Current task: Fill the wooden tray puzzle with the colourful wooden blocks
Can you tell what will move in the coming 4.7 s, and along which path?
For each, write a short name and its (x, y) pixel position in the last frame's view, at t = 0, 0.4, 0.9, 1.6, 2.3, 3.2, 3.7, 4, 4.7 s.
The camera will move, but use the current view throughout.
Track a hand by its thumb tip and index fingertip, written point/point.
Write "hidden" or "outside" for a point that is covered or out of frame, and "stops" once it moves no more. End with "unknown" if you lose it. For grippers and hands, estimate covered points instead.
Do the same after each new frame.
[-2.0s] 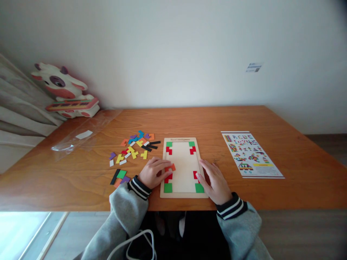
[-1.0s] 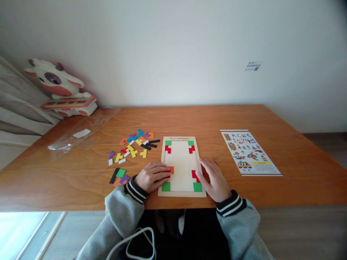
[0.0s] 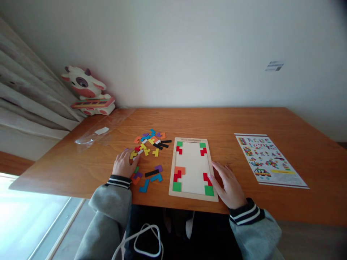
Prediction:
orange L-shaped block: (137, 140) (137, 140) (139, 138) (191, 162) (207, 169) (203, 171) stops
orange L-shaped block: (135, 181) (135, 181) (135, 181) (135, 181) (135, 181) (135, 181) (135, 181) (131, 176) (132, 164)
left hand: (138, 156)/(136, 150) (139, 144)/(140, 140) (139, 140)/(138, 137) (182, 164)/(191, 161) (199, 174)/(208, 172) (166, 168)/(172, 165) (136, 184)/(136, 172) (137, 179)/(137, 170) (130, 168)/(137, 163)

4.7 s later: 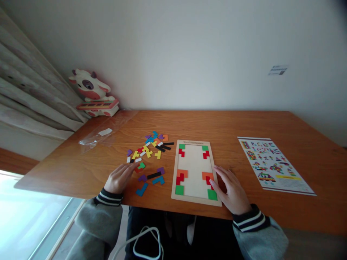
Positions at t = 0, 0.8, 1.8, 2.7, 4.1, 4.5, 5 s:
orange L-shaped block: (136, 166) (185, 163) (184, 159) (184, 154) stops
left hand: (133, 169)/(140, 164) (181, 159)/(183, 159) (194, 183)/(189, 167) (191, 176)/(187, 160) (162, 144)/(162, 140) (164, 143)/(161, 140) (162, 142)/(160, 138)

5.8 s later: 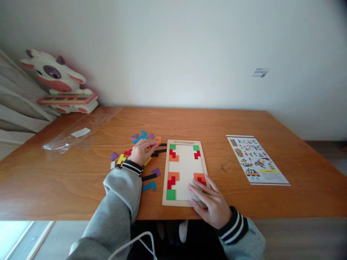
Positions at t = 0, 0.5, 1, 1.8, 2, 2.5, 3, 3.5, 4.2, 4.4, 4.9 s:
orange L-shaped block: (154, 142) (169, 156) (176, 165) (194, 164) (193, 163) (193, 162) (194, 159) stops
left hand: (157, 146)/(157, 144) (165, 157)/(168, 154) (173, 167)/(177, 163) (175, 161)/(176, 159) (175, 161)/(176, 160) (175, 161)/(176, 160) (175, 161)/(177, 160) (171, 157)/(173, 155) (162, 145)/(161, 142) (161, 145)/(161, 140) (114, 132)/(121, 128)
right hand: (194, 199)/(189, 187) (184, 167)/(182, 157) (192, 171)/(188, 168) (200, 168)/(194, 165) (196, 168)/(192, 165) (196, 169)/(194, 165) (197, 167)/(195, 161) (199, 169)/(198, 159) (205, 171)/(203, 159) stops

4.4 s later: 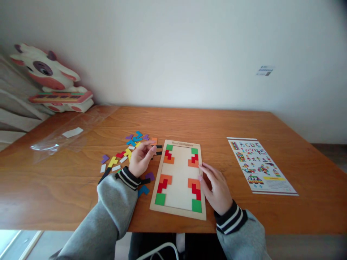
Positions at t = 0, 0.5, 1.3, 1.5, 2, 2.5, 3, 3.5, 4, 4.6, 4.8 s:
yellow T-shaped block: hidden (138, 164) (138, 164) (138, 166) (135, 166) (135, 165) (137, 165) (145, 162) (174, 147) (177, 152) (176, 150)
left hand: (155, 147)/(155, 142) (101, 133)/(110, 129) (140, 165)/(144, 159) (139, 166)/(144, 163) (136, 167)/(143, 162) (139, 167)/(142, 164) (137, 169)/(145, 166) (146, 163)/(150, 163) (171, 150)/(172, 149) (173, 156)/(176, 153) (175, 156)/(172, 150)
right hand: (202, 176)/(200, 165) (202, 177)/(202, 164) (203, 174)/(203, 162) (203, 174)/(203, 162) (204, 173)/(203, 162) (203, 174)/(203, 163) (203, 173)/(204, 163) (206, 167)/(206, 158) (179, 148)/(175, 147) (177, 156)/(175, 149) (180, 153)/(179, 147)

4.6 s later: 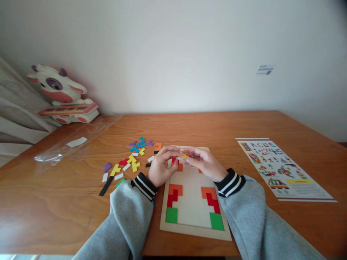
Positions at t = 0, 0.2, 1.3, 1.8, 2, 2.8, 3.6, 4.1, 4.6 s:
yellow T-shaped block: (183, 156) (183, 153) (179, 206) stops
yellow T-shaped block: (132, 160) (132, 160) (132, 160) (132, 160) (132, 160) hidden (132, 159) (127, 135) (135, 138)
left hand: (179, 160)/(183, 156) (182, 159)/(178, 154) (177, 156)/(176, 154) (186, 173)/(186, 173) (188, 181)/(186, 183) (143, 165)/(143, 160) (139, 158)/(142, 155) (119, 134)/(121, 135) (128, 138)/(129, 139)
right hand: (184, 160)/(181, 153) (187, 156)/(186, 150) (190, 217)/(181, 206) (189, 229)/(174, 214) (188, 230)/(174, 214) (190, 228)/(181, 213) (191, 227)/(181, 213) (156, 202)/(153, 198) unknown

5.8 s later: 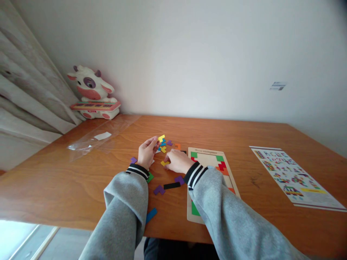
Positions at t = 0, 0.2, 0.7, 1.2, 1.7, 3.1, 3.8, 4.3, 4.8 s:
yellow T-shaped block: (161, 138) (162, 138) (163, 139) (164, 139) (168, 124) (211, 149) (218, 161) (218, 163) (216, 164)
yellow T-shaped block: (164, 163) (163, 165) (162, 167) (175, 155) (223, 155) (215, 158) (215, 161) (215, 158) (217, 161)
left hand: (159, 137)/(157, 138) (159, 138)/(158, 138) (160, 138)/(159, 139) (161, 138)/(160, 138) (163, 124)/(160, 124) (202, 147)/(201, 145) (210, 163)/(214, 161) stops
right hand: (165, 167)/(166, 162) (165, 167)/(163, 164) (161, 169)/(162, 166) (171, 159)/(167, 152) (223, 149)/(220, 149) (216, 154)/(211, 153) (216, 158)/(211, 154) (213, 158)/(213, 157) (215, 175)/(213, 159)

